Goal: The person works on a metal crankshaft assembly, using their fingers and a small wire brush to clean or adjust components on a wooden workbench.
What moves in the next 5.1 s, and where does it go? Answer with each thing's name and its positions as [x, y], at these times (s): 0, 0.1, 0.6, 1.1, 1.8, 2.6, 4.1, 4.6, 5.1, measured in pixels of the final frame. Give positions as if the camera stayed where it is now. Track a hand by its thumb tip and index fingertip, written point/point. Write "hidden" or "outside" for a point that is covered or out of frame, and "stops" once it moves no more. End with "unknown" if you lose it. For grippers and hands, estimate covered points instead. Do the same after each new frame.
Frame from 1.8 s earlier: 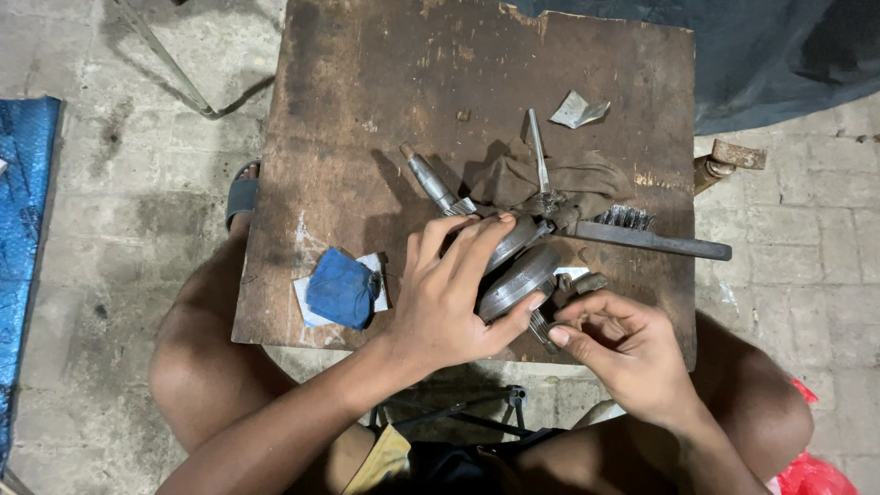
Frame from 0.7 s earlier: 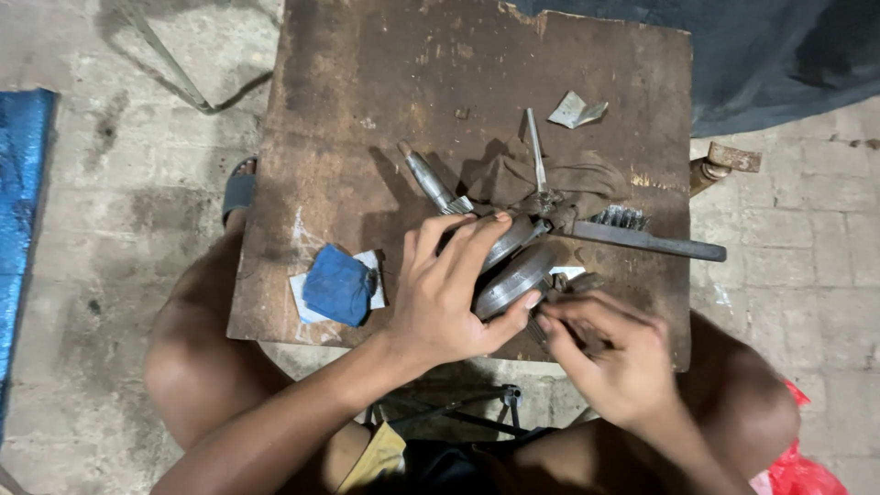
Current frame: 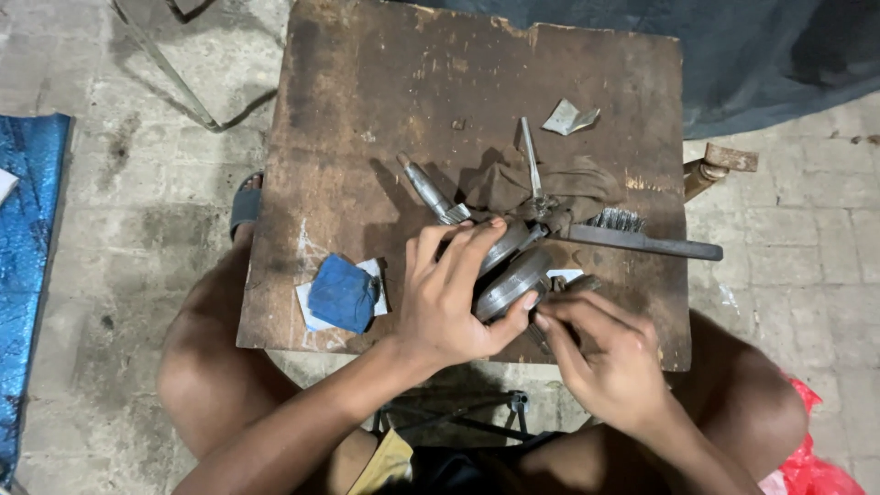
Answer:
metal crankshaft assembly: [500, 265] [502, 266] [503, 270] [502, 277] [492, 284] [501, 275] stops
left hand: [534, 292]/[501, 230] [534, 296]/[502, 231] [529, 308]/[498, 238] [510, 329]/[482, 246] [495, 340]/[467, 261] [518, 320]/[487, 246] [511, 325]/[517, 228] [504, 325]/[514, 236] [502, 329]/[510, 244]
right hand: [544, 320]/[540, 316] [557, 342]/[557, 339] [541, 320]/[537, 320] [604, 331]/[602, 324] [553, 349]/[556, 342] [551, 338]/[547, 326] [542, 300]/[556, 288] [560, 279]/[569, 272] [566, 269]/[577, 266]

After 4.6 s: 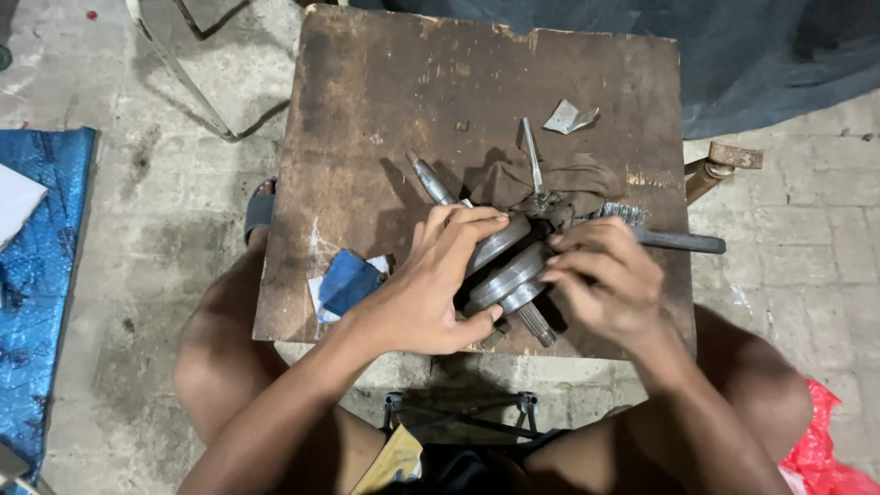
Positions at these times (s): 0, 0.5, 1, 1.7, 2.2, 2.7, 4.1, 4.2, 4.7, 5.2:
right hand: [550, 269]/[557, 262] [554, 259]/[565, 256] [560, 266]/[565, 257] [558, 260]/[568, 253] [548, 278]/[556, 270] [557, 263]/[570, 252] [537, 281]/[552, 279] [553, 268]/[568, 262] [547, 273]/[560, 270] [553, 264]/[564, 263]

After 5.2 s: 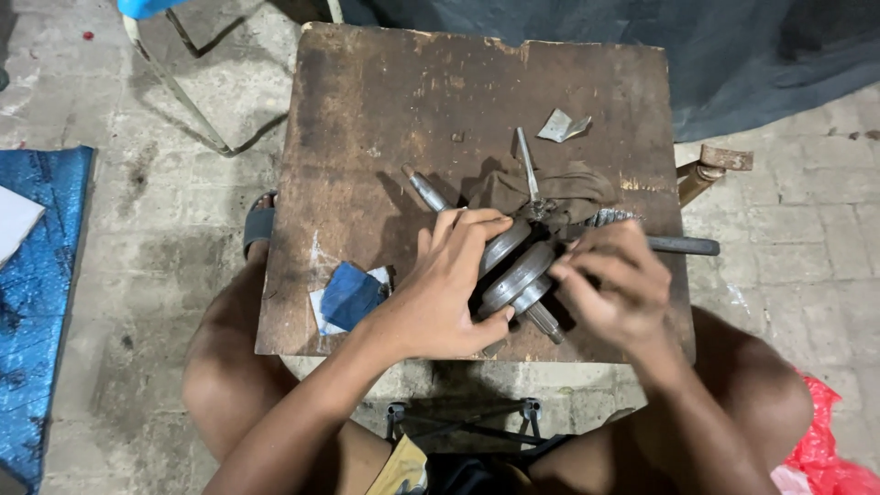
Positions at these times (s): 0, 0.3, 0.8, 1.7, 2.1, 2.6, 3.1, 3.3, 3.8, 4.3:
metal crankshaft assembly: [507, 261] [507, 262] [508, 263] [498, 244] stops
left hand: [506, 313]/[506, 229] [508, 314]/[509, 229] [511, 313]/[518, 225] [494, 274]/[497, 197] stops
right hand: [558, 265]/[569, 264] [620, 226]/[631, 230] [595, 255]/[590, 259] [572, 257]/[578, 248] [563, 245]/[560, 240] [555, 240]/[551, 239] [548, 242]/[547, 241] [548, 242]/[546, 241] [545, 245]/[541, 244] [556, 242]/[550, 241]

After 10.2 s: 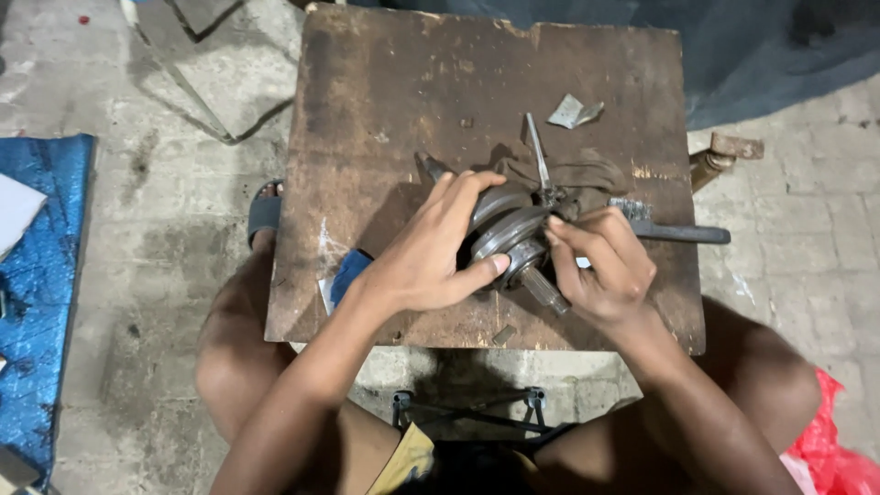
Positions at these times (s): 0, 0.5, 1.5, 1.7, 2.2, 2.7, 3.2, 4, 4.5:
left hand: [505, 266]/[502, 186] [505, 270]/[504, 189] [505, 270]/[503, 186] [504, 269]/[501, 188] [503, 270]/[502, 185] [501, 269]/[500, 183] [500, 268]/[500, 182] [510, 276]/[500, 181] [512, 287]/[499, 181]

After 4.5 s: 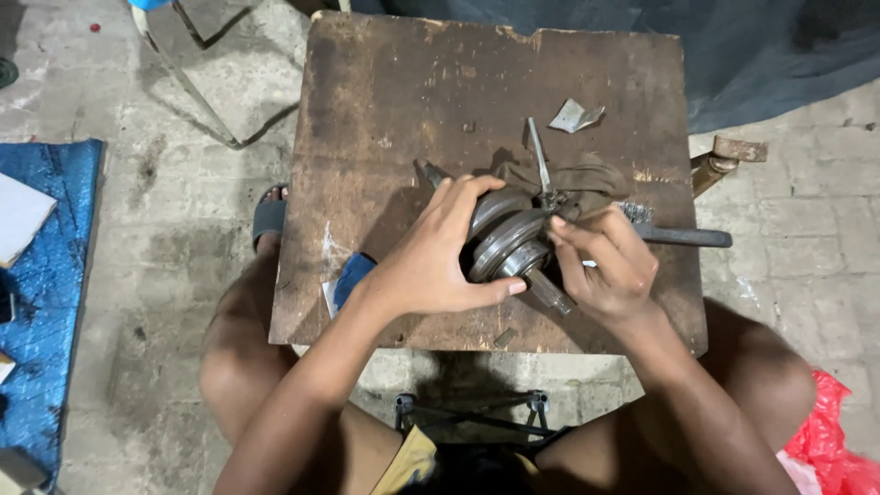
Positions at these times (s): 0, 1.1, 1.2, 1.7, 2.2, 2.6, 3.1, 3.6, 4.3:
metal crankshaft assembly: [505, 234] [503, 236] [505, 238] [509, 252] [512, 248] [513, 244] [512, 238] [515, 234] [512, 230]
left hand: [518, 292]/[506, 186] [517, 293]/[504, 189] [520, 295]/[507, 191] [518, 311]/[525, 210] [530, 287]/[523, 210] [531, 283]/[528, 208] [530, 261]/[524, 196] [527, 253]/[517, 184] [525, 253]/[517, 185]
right hand: [558, 224]/[555, 225] [570, 227]/[574, 228] [570, 224]/[573, 225] [566, 253]/[573, 255] [568, 260]/[578, 257] [570, 251]/[578, 251] [575, 247]/[581, 243] [566, 236]/[570, 237] [568, 230]/[566, 233]

